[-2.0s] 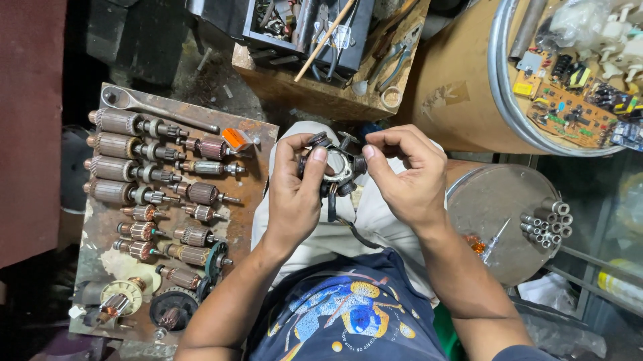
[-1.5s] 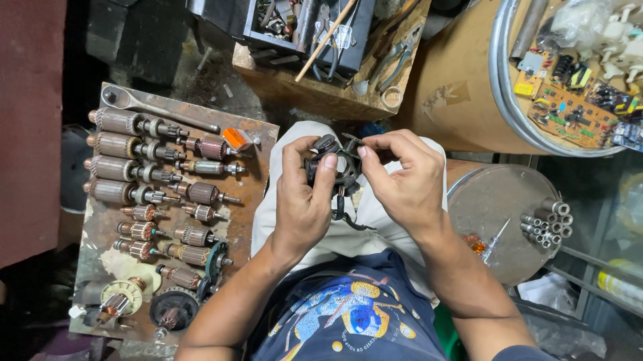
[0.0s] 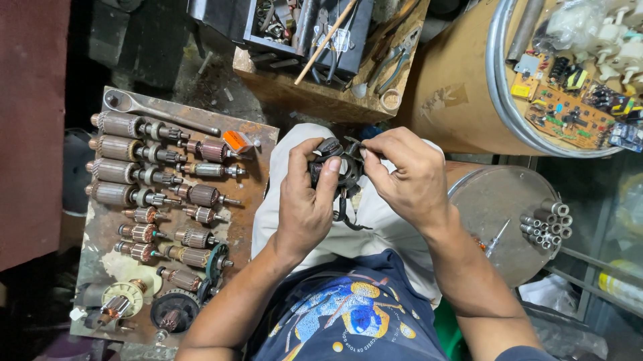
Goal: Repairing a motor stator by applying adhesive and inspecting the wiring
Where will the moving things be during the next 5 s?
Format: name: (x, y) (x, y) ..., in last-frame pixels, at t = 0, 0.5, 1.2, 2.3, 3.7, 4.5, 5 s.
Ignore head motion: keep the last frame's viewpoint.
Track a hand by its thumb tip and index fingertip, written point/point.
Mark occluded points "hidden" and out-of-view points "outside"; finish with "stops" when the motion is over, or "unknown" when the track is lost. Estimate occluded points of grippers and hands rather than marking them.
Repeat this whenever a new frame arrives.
black motor stator with wire lead: (340, 166) (339, 166) (335, 164) (339, 166) (340, 166) (336, 169) (344, 180)
left hand: (335, 161)/(325, 139) (331, 158)/(325, 138) (322, 151)/(322, 137) (331, 158)/(323, 138) (332, 161)/(325, 140) (320, 141)/(327, 139) (327, 146)/(339, 143)
right hand: (371, 144)/(362, 146) (370, 147)/(365, 145) (384, 144)/(376, 134) (367, 145)/(363, 147) (369, 144)/(364, 149) (382, 154)/(373, 136) (394, 177)/(387, 148)

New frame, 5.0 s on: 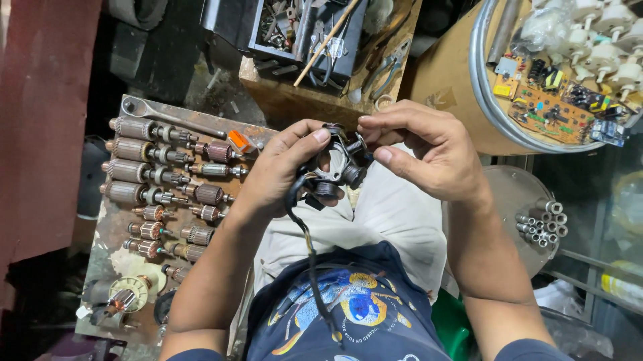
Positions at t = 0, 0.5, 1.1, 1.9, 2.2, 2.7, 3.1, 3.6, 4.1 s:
black motor stator with wire lead: (334, 160) (322, 167) (333, 165) (350, 176) (348, 183) (349, 189) (353, 192) (357, 198) (358, 199)
left hand: (319, 132)/(331, 132) (319, 130)/(344, 131) (338, 132)/(354, 139) (345, 183)/(326, 161) (358, 195)/(335, 163) (364, 203)/(338, 167) (363, 208)/(340, 164) (373, 213)/(350, 172) (377, 214)/(353, 172)
right hand: (376, 152)/(369, 126) (372, 187)/(374, 150) (386, 184)/(389, 142) (386, 165)/(393, 157) (380, 173)/(383, 170) (381, 191)/(386, 186) (382, 185)/(379, 182) (382, 197)/(376, 192) (392, 203)/(378, 191)

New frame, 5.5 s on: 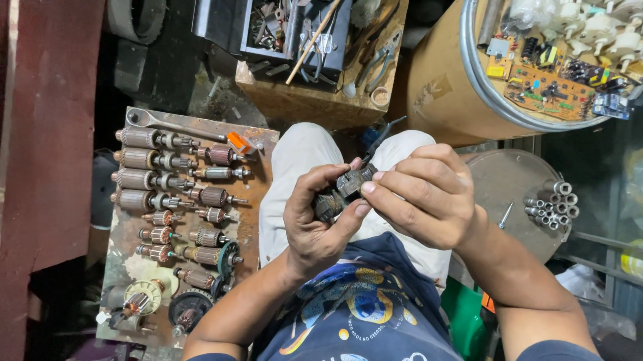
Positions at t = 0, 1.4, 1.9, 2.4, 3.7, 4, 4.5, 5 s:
black motor stator with wire lead: (345, 191) (346, 195) (344, 193) (345, 197) (326, 177) (309, 154) (316, 129) (341, 144)
small white glue bottle: (350, 90) (350, 90) (350, 90) (350, 90) (350, 90) (350, 90) (368, 84) (441, 86)
left hand: (369, 206)/(342, 169) (368, 210)/(343, 175) (370, 208)/(343, 172) (372, 210)/(345, 178) (342, 191)/(317, 158) (328, 165)/(298, 139) (340, 142)/(313, 112) (356, 163)/(336, 124)
right hand: (365, 193)/(364, 192) (373, 192)/(367, 199) (368, 199)/(363, 194) (369, 200)/(364, 197) (419, 90)/(423, 70) (354, 111)/(364, 91) (371, 99)/(381, 96) (453, 134)/(461, 94)

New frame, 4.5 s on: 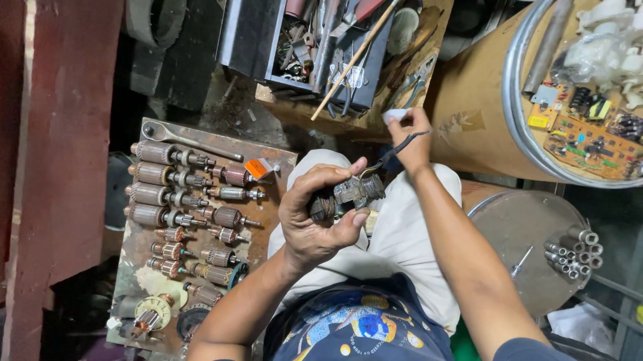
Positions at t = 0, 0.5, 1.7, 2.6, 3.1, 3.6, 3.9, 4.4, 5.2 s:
black motor stator with wire lead: (348, 196) (373, 214) (385, 235) stops
small white glue bottle: (395, 116) (525, 265) (495, 359) (488, 332) (484, 324) (483, 319) (485, 317) (490, 307) (485, 295)
left hand: (372, 213)/(345, 177) (385, 232)/(371, 197) (401, 253)/(386, 215) (401, 254)/(385, 216) (402, 255)/(387, 217) (402, 255)/(387, 217) (400, 254)/(387, 217) (403, 256)/(387, 217) (401, 250)/(387, 215)
right hand: (393, 122)/(404, 119) (493, 217)/(510, 181) (475, 271)/(476, 245) (478, 270)/(478, 242) (474, 269)/(477, 247) (474, 271)/(479, 249) (478, 273)/(482, 257) (480, 272)/(489, 252) (481, 277)/(487, 253)

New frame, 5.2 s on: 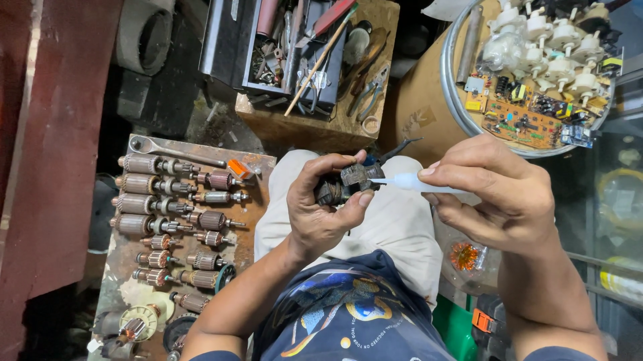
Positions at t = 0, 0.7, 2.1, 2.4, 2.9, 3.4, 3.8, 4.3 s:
black motor stator with wire lead: (350, 180) (352, 182) (347, 181) (320, 174) (306, 161) (309, 152) (311, 153) (323, 161)
small white glue bottle: (417, 182) (417, 186) (455, 136) (405, 109) (355, 126) stops
left hand: (366, 198)/(348, 162) (367, 200)/(349, 162) (362, 198)/(344, 161) (335, 180)/(313, 155) (317, 164)/(298, 144) (323, 154)/(305, 135) (319, 146)/(307, 131) (306, 151)/(312, 133)
right hand: (431, 204)/(428, 176) (430, 207)/(429, 179) (449, 157)/(463, 121) (398, 120)/(408, 106) (354, 136)/(357, 125) (356, 136)/(358, 122) (361, 138)/(366, 112) (435, 113)/(437, 100)

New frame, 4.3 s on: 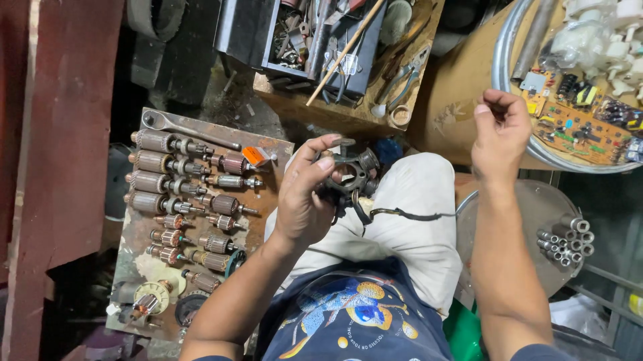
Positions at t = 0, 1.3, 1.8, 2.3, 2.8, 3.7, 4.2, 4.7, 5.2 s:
black motor stator with wire lead: (345, 172) (356, 199) (365, 176) (384, 141) (354, 164) (359, 200) (359, 200) (361, 199) (354, 183)
left hand: (327, 162)/(334, 137) (338, 183)/(348, 154) (359, 170)/(339, 126) (390, 255)/(370, 225) (351, 175)/(346, 147) (352, 189)/(358, 159) (360, 190)/(365, 162) (353, 186)/(361, 162) (359, 212)/(327, 152)
right hand: (476, 112)/(482, 98) (390, 235)/(408, 209) (376, 189)/(373, 180) (394, 164)/(388, 164) (364, 193)/(360, 186) (389, 231)/(381, 228) (389, 228)/(381, 229) (388, 230)/(378, 228) (415, 198)/(411, 183)

